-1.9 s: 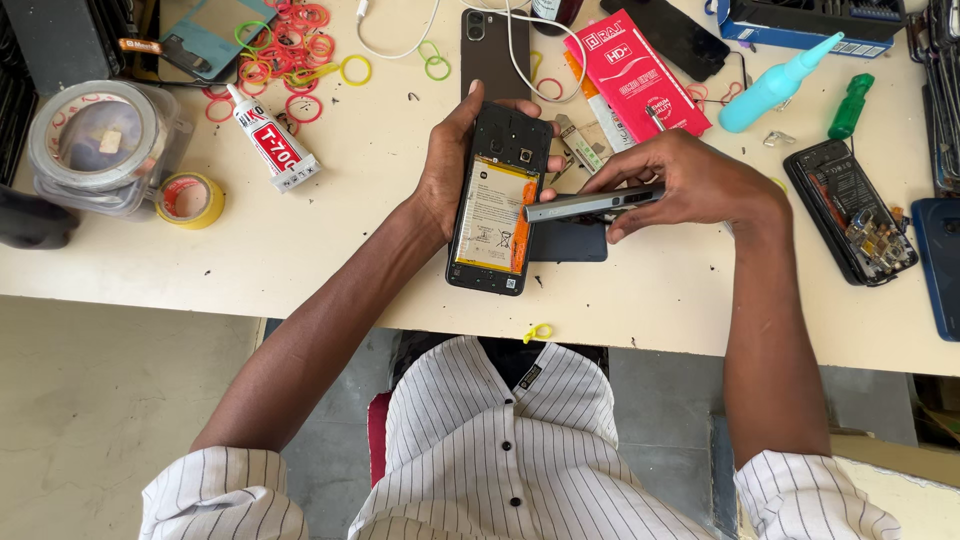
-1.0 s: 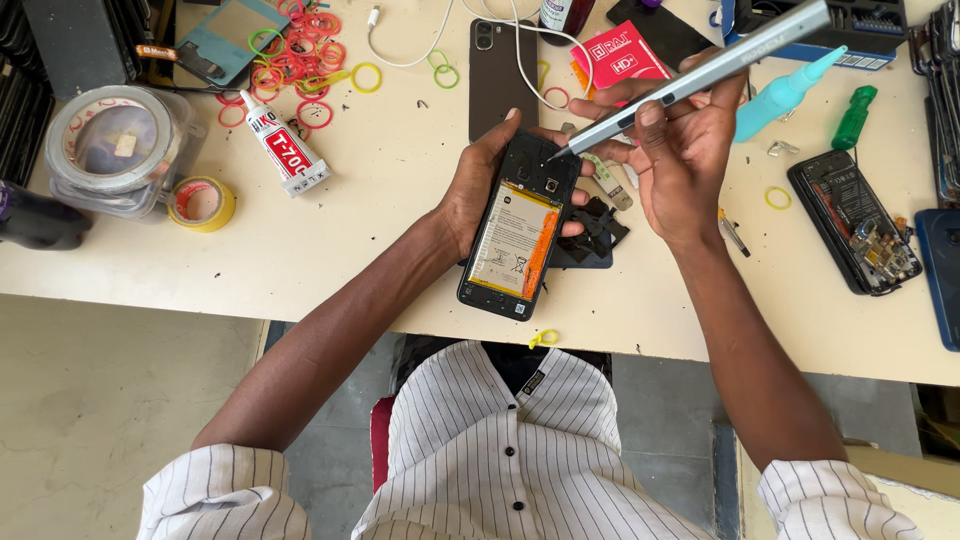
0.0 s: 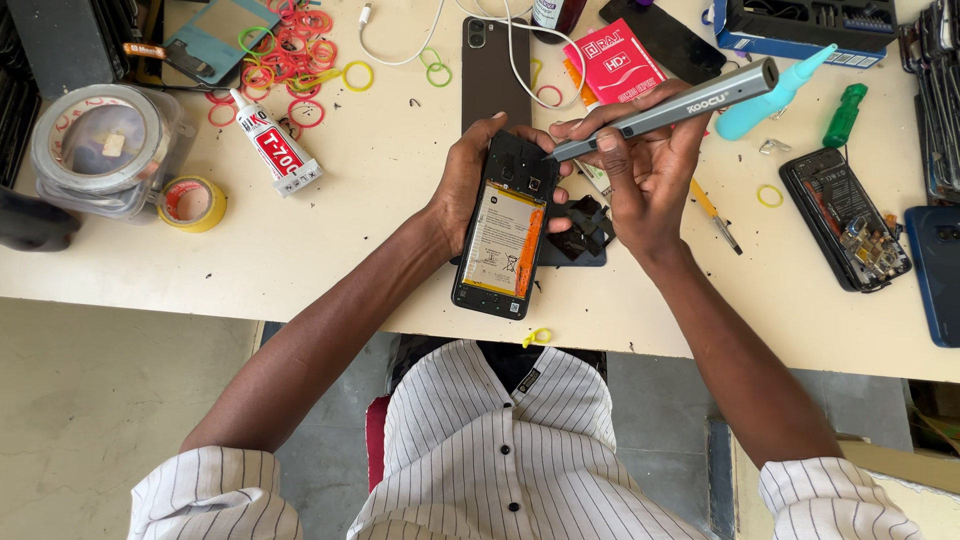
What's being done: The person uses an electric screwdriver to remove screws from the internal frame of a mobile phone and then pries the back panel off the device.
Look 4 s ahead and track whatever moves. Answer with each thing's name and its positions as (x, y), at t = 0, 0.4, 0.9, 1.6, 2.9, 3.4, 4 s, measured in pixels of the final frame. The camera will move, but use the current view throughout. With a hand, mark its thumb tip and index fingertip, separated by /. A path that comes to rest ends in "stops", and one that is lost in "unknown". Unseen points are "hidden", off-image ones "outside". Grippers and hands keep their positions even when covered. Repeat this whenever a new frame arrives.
grey electric screwdriver: (660, 116) (663, 115) (673, 113) (669, 120) (677, 120) (689, 121) (656, 145)
left hand: (502, 112)/(550, 148) (506, 114)/(566, 142) (464, 92)/(564, 138) (471, 95)/(576, 143) (483, 100)/(560, 153) (483, 100)/(563, 151) (488, 102)/(565, 146)
right hand: (608, 132)/(642, 103) (614, 131)/(646, 103) (617, 133)/(653, 103) (619, 139)/(654, 105) (623, 137)/(658, 109) (635, 138)/(675, 98) (605, 155)/(638, 129)

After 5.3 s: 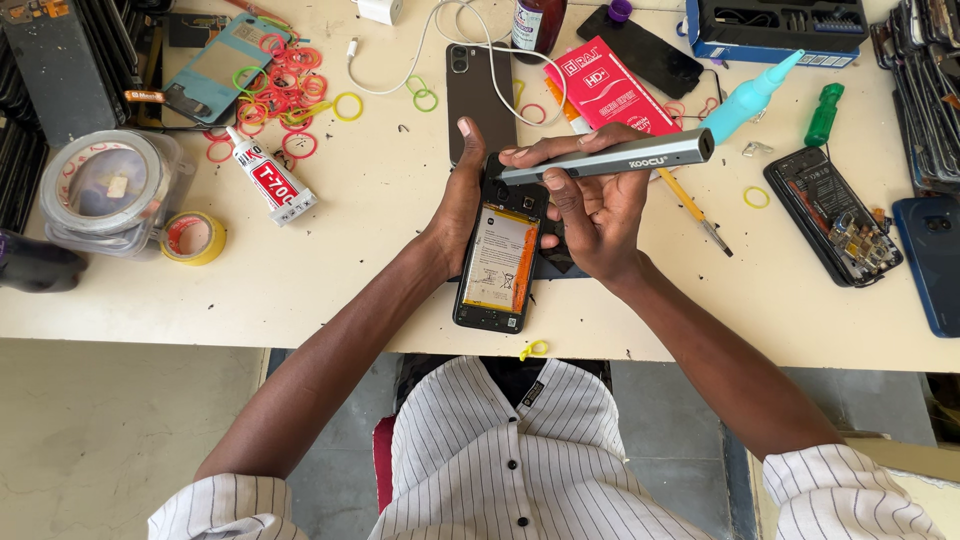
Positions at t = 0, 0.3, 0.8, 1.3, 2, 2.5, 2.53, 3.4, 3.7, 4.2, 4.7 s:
grey electric screwdriver: (605, 162) (607, 160) (610, 155) (609, 153) (615, 149) (619, 156) (620, 156) (624, 153) (556, 128) (504, 170) (496, 193)
left hand: (459, 124)/(539, 164) (459, 124)/(542, 164) (458, 123)/(544, 164) (459, 126)/(543, 167) (458, 126)/(546, 159) (480, 120)/(546, 162) (483, 124)/(545, 162) (491, 135)/(535, 163) stops
right hand: (553, 174)/(585, 145) (555, 172)/(587, 141) (557, 170)/(590, 140) (555, 168)/(587, 141) (559, 163)/(593, 138) (562, 168)/(597, 138) (563, 168)/(598, 137) (568, 164)/(605, 131) (533, 151)/(537, 146) (499, 182)/(499, 166) (509, 188)/(519, 171)

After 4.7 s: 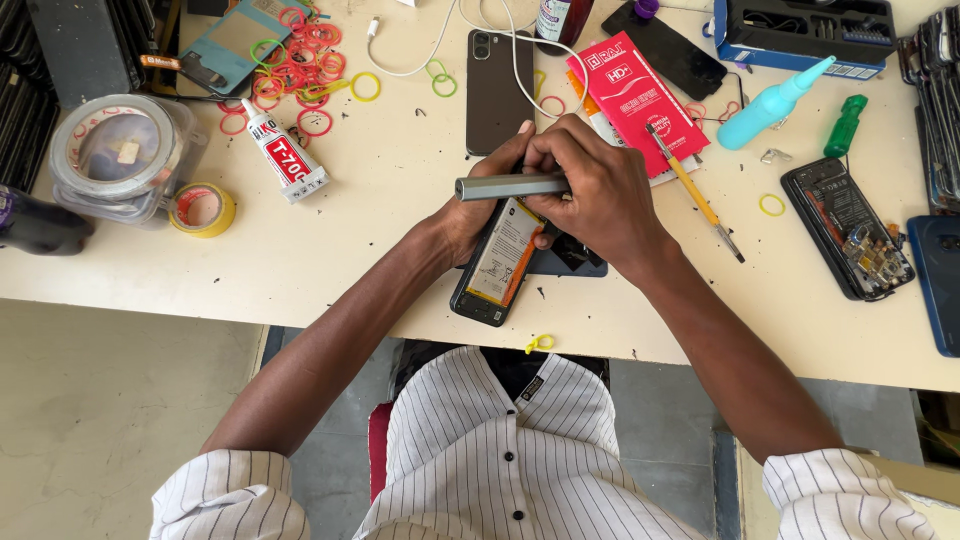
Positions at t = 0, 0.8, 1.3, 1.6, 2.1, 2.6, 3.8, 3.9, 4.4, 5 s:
opened black phone with exposed battery: (510, 237) (507, 238) (510, 243) (510, 242) (503, 225) (496, 213) (486, 199) (486, 196) (493, 214) (493, 216)
grey electric screwdriver: (514, 186) (521, 192) (521, 209) (523, 212) (555, 202) (598, 151) (559, 195) (565, 185) (664, 87) (653, 104)
left hand: (521, 123)/(561, 172) (518, 122)/(556, 178) (524, 123)/(560, 185) (526, 125)/(559, 190) (522, 113)/(549, 172) (490, 103)/(539, 130) (474, 89)/(523, 124) (471, 88)/(521, 122) (484, 107)/(547, 136) (482, 111)/(536, 146)
right hand: (528, 181)/(541, 164) (537, 187)/(543, 163) (538, 173)/(545, 166) (542, 170)/(551, 166) (551, 188)/(564, 173) (566, 173)/(568, 154) (564, 223)/(568, 210) (573, 217)/(563, 201) (644, 99)/(660, 75) (617, 127)/(637, 99)

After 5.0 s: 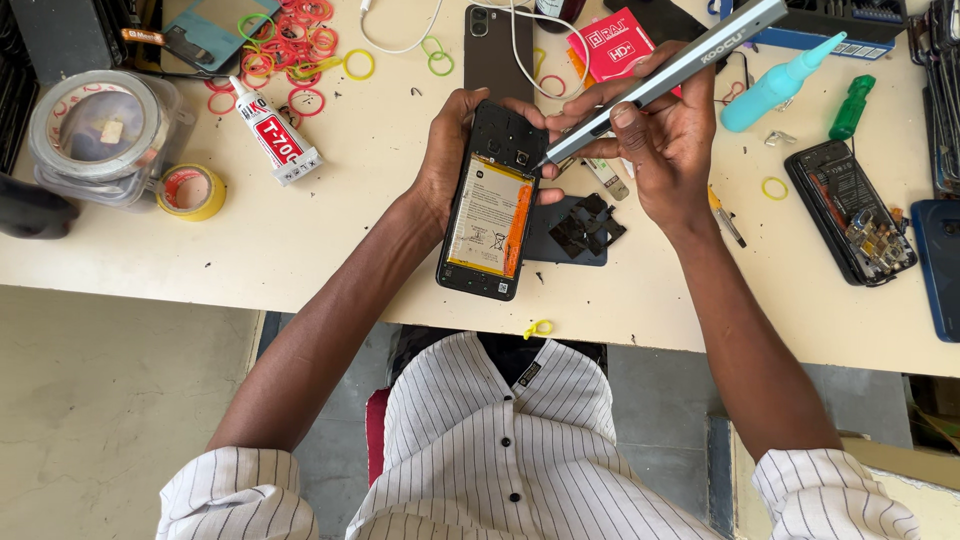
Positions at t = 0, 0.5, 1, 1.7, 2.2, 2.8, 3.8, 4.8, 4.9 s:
grey electric screwdriver: (660, 83) (650, 93) (643, 103) (653, 109) (654, 109) (652, 111) (652, 114) (651, 112) (662, 105)
right hand: (622, 106)/(644, 77) (603, 117)/(631, 96) (598, 123)/(623, 92) (605, 131)/(634, 97) (606, 132)/(634, 98) (607, 136)/(634, 98) (605, 140)/(632, 99) (605, 136)/(636, 95) (615, 126)/(641, 94)

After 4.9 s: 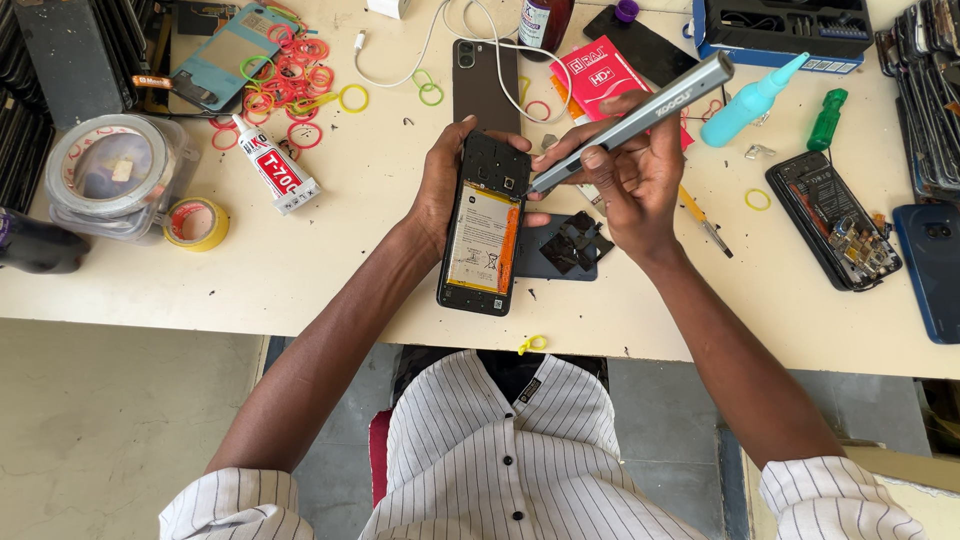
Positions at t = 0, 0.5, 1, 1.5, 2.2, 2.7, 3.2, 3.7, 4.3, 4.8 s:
opened black phone with exposed battery: (485, 225) (486, 229) (483, 238) (475, 244) (462, 216) (479, 213) (485, 220) stops
grey electric screwdriver: (630, 126) (552, 144) (530, 159) (512, 168) (540, 199) (608, 97) (615, 119) (621, 125) (617, 134) (611, 134)
left hand: (468, 120)/(526, 150) (479, 119)/(532, 146) (487, 120)/(542, 140) (496, 120)/(547, 143) (477, 105)/(519, 131) (462, 101)/(531, 135) (478, 112)/(538, 147) stops
right hand: (588, 147)/(611, 117) (540, 172)/(548, 160) (532, 187)/(547, 176) (529, 188)/(540, 174) (553, 226)/(551, 203) (602, 115)/(587, 88) (578, 136)/(593, 116) (579, 140)/(598, 127) (567, 150)/(591, 132) (563, 150)/(587, 135)

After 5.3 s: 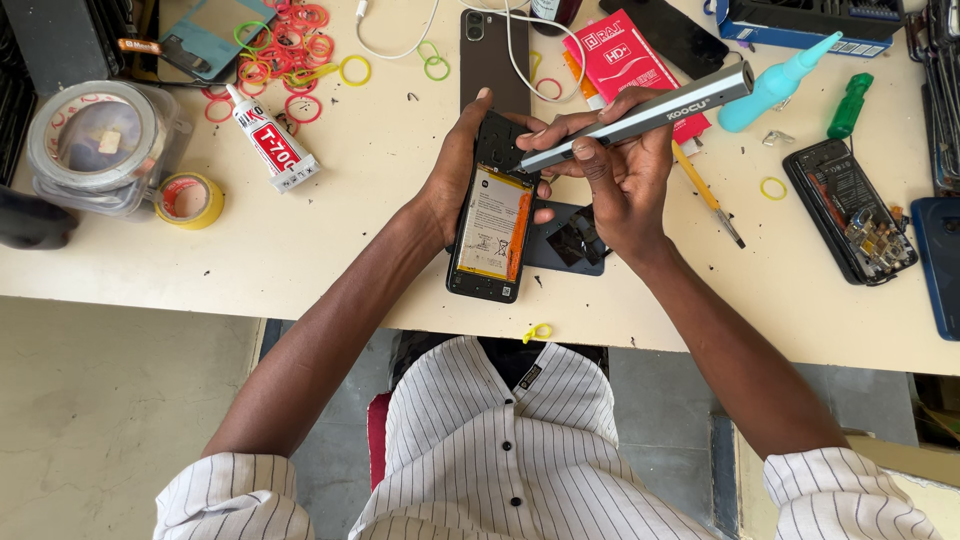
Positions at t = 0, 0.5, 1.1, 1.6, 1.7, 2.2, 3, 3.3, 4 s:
grey electric screwdriver: (633, 121) (636, 127) (639, 128) (642, 128) (639, 129) (643, 130) (662, 124) (638, 133) (629, 128)
left hand: (485, 93)/(545, 136) (488, 95)/(545, 139) (434, 83)/(543, 124) (431, 85)/(535, 134) (438, 83)/(540, 137) (447, 84)/(540, 138) (452, 88)/(545, 138) stops
right hand: (584, 138)/(606, 117) (588, 141)/(611, 121) (595, 142)/(615, 124) (596, 146)/(616, 127) (597, 144)/(614, 126) (595, 146)/(618, 126) (617, 133)/(639, 111) (587, 147)/(615, 123) (579, 140)/(606, 120)

